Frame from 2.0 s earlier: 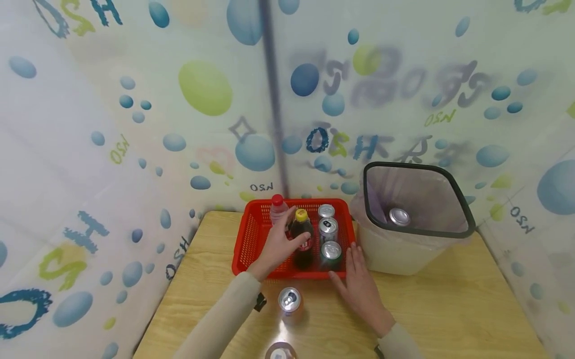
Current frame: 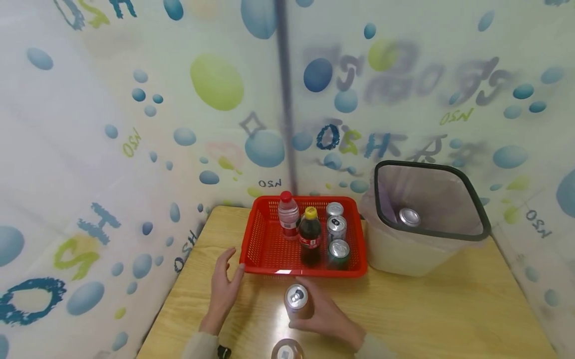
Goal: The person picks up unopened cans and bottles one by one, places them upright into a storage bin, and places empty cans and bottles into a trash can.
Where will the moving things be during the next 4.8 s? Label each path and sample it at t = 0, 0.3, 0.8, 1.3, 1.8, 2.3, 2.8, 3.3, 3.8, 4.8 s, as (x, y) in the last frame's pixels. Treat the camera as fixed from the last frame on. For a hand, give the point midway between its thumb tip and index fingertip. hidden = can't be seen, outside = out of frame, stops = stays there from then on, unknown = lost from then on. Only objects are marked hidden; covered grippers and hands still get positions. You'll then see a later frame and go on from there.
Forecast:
orange soda can: (298, 301) (296, 301) (302, 294) (319, 287) (362, 278) (460, 251) (433, 201) (416, 212) hidden hidden
left hand: (234, 257) (235, 262) (236, 262) (242, 260) (245, 253) (257, 249) (265, 254) stops
right hand: (287, 301) (284, 300) (289, 295) (307, 286) (351, 275) (453, 242) (435, 192) (417, 195) (424, 191) (347, 270)

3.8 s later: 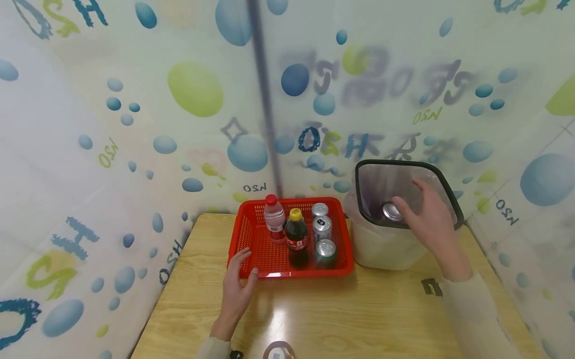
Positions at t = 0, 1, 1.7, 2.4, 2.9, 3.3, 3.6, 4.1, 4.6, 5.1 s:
tea bottle with white cap: (279, 352) (279, 352) (279, 352) (279, 352) (279, 352) (280, 354) (280, 355) (278, 339) (270, 297) (262, 256)
left hand: (250, 260) (249, 261) (241, 262) (269, 273) (287, 331) (297, 355) outside (291, 340) (271, 282) (261, 234)
right hand: (401, 187) (334, 269) (330, 267) unknown

